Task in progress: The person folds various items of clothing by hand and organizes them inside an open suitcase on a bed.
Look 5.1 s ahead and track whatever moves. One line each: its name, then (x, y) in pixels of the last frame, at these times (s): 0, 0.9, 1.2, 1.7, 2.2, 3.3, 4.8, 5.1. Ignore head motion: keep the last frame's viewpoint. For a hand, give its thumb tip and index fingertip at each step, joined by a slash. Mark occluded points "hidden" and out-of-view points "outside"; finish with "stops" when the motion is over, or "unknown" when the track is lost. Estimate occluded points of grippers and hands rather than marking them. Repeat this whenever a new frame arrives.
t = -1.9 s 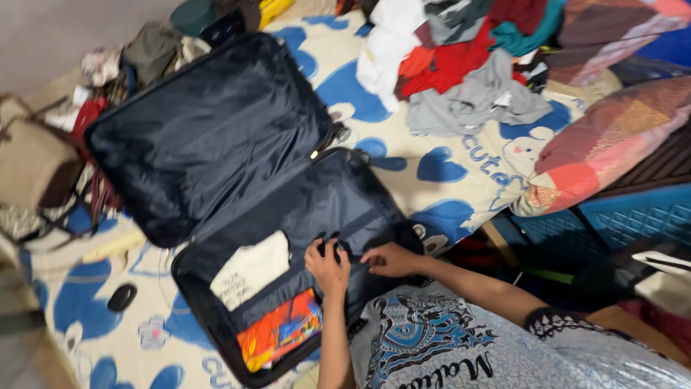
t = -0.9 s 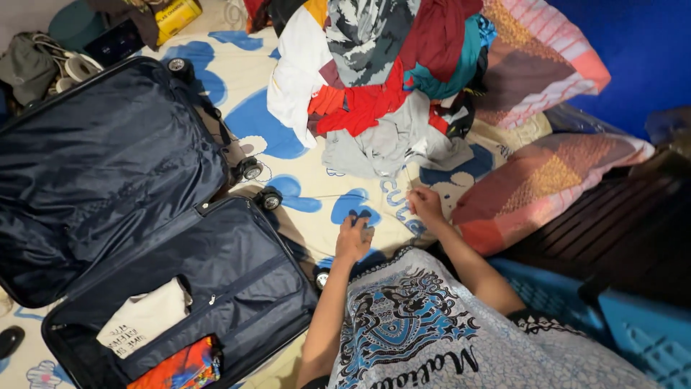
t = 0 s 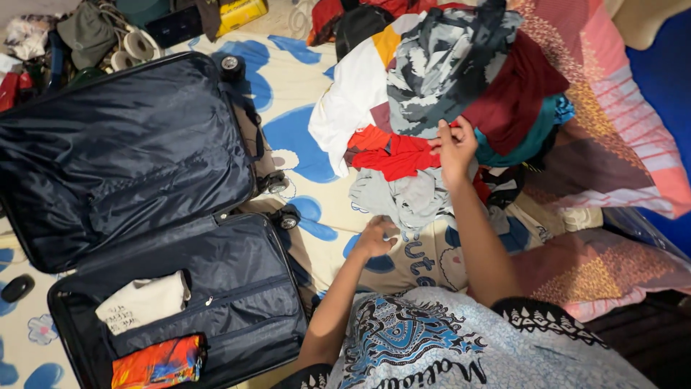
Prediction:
grey camouflage T-shirt: (445, 69) (372, 196) (356, 204) (351, 234) (352, 232) (350, 229) (351, 220) (345, 215)
left hand: (394, 241)/(394, 226) (346, 246)/(336, 219) (328, 254)/(320, 241) (303, 242)/(306, 232) (316, 270)/(279, 232) (304, 240)/(300, 232) (298, 239)/(295, 227) (276, 245)/(264, 228)
right hand: (444, 125)/(453, 118) (347, 229)/(349, 224) (351, 222)/(354, 219) (347, 261)/(345, 212) (361, 225)/(354, 214) (342, 238)/(341, 228) (360, 232)/(351, 219) (371, 214)/(368, 205)

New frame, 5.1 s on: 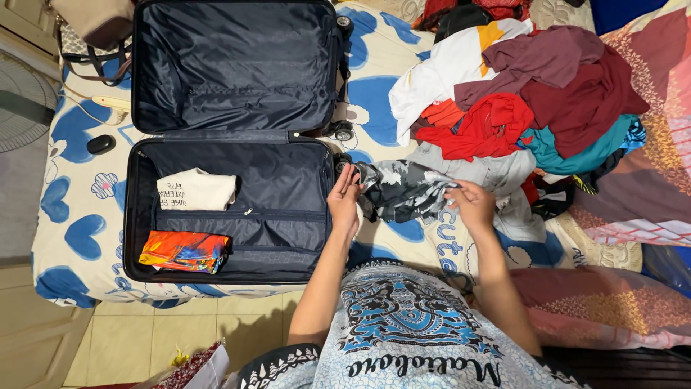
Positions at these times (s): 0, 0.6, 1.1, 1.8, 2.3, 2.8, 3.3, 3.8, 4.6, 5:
grey camouflage T-shirt: (402, 189) (393, 196) (423, 194) (419, 186) (434, 187) (437, 182) (426, 208) (405, 204) (418, 182) (415, 162)
left hand: (355, 183)/(349, 164) (423, 213)/(412, 193) (396, 193)/(394, 183) (362, 163)/(367, 158) (361, 184)/(362, 180) (344, 191)/(344, 187) (302, 188)/(303, 182) (318, 175)/(313, 169) (342, 144)/(337, 142) (366, 135)/(346, 116)
right hand: (451, 190)/(451, 180) (425, 185)/(424, 181) (444, 190)/(464, 167) (485, 173)/(479, 164) (514, 166)/(510, 156) (545, 151)/(535, 144) (551, 180)/(542, 176) (508, 161)/(512, 161) (509, 126)/(509, 123) (484, 126)/(509, 102)

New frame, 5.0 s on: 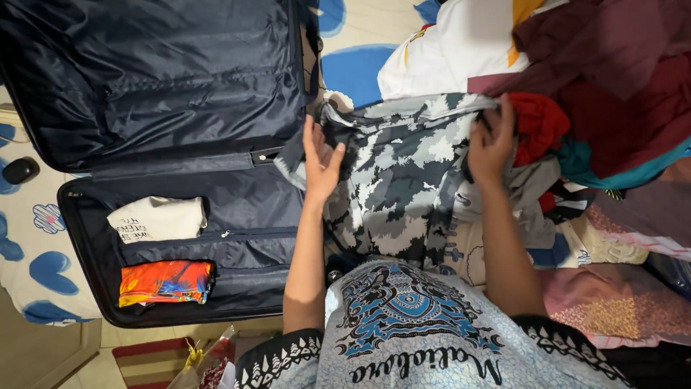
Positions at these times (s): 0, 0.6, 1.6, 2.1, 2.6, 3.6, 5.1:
grey camouflage T-shirt: (397, 175) (386, 184) (385, 188) (385, 189) (392, 189) (398, 185) (393, 194)
left hand: (337, 146)/(310, 123) (358, 255)/(342, 239) (350, 251)/(321, 223) (338, 250)/(337, 239) (310, 244)/(304, 230) (298, 242)/(296, 233) (324, 258)/(327, 241)
right hand: (477, 126)/(507, 97) (423, 250)/(441, 245) (456, 227)/(460, 217) (462, 238)/(464, 228) (501, 231)/(498, 218) (519, 215)/(515, 210) (466, 239)/(462, 230)

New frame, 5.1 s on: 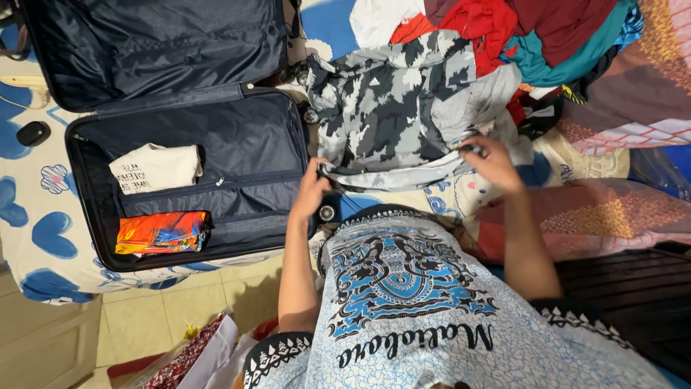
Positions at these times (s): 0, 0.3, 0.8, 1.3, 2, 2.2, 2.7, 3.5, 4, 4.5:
grey camouflage T-shirt: (391, 115) (386, 111) (386, 115) (390, 122) (389, 133) (389, 128) (399, 129) (421, 94) (422, 94) (422, 87)
left hand: (326, 182)/(329, 165) (342, 184)/(335, 167) (337, 171)/(334, 170) (352, 186)/(349, 177) (366, 214)/(350, 205) (361, 216)/(355, 201) (384, 181)/(381, 175) (416, 20)/(421, 10) (441, 6)/outside outside
right hand: (465, 155)/(461, 147) (463, 164)/(459, 150) (457, 139)/(455, 139) (463, 157)/(477, 165) (442, 179)/(458, 169) (450, 177)/(458, 173) (478, 140)/(488, 139) (524, 46)/(523, 40) (487, 56)/(504, 30) (489, 44)/(494, 41)

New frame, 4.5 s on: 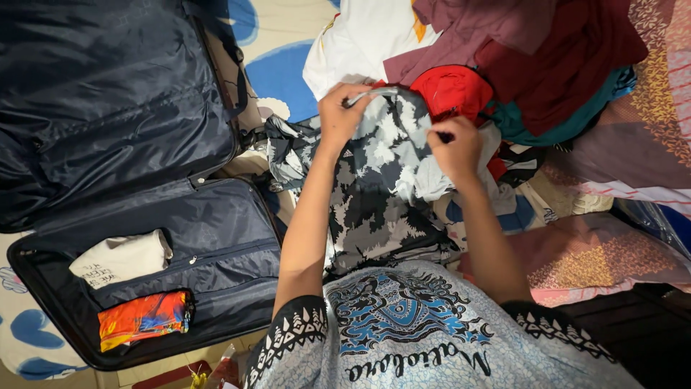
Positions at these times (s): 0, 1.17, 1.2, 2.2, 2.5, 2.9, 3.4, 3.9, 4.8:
grey camouflage T-shirt: (369, 175) (371, 190) (368, 192) (348, 207) (359, 200) (365, 200) (366, 198) (371, 205) (366, 195)
left hand: (372, 96)/(368, 84) (374, 176)/(370, 158) (370, 186)/(366, 169) (296, 291)/(298, 286) (322, 299)/(321, 291) (345, 311)/(333, 295) (341, 296)/(338, 293) (347, 308)/(350, 295) (326, 263)/(323, 252)
right hand: (429, 132)/(433, 128) (483, 117)/(493, 102) (483, 120)/(494, 104) (434, 250)/(439, 243) (455, 256)/(449, 245) (452, 269)/(447, 243) (458, 250)/(457, 246) (442, 260)/(436, 247) (442, 237)/(453, 230)

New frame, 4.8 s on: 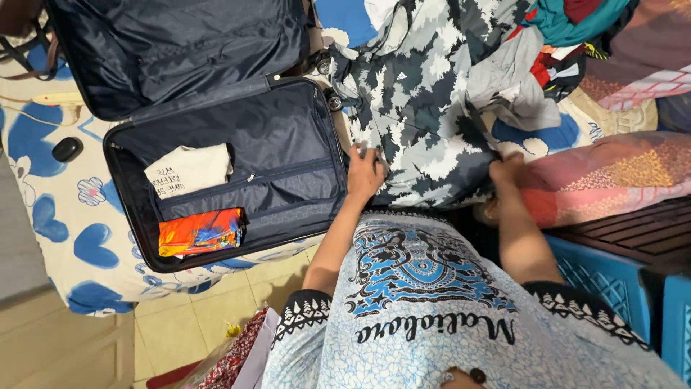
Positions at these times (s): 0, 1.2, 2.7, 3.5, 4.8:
grey camouflage T-shirt: (421, 108) (419, 95) (414, 76) (403, 69) (409, 108)
left hand: (380, 165)/(378, 154) (351, 77)/(339, 62) (300, 59)/(295, 39) (302, 75)/(293, 66) (324, 88)/(306, 75)
right hand: (496, 158)/(509, 152) (424, 164)/(431, 144) (399, 141)/(406, 116) (359, 11)/(360, 21) (463, 179)/(481, 167)

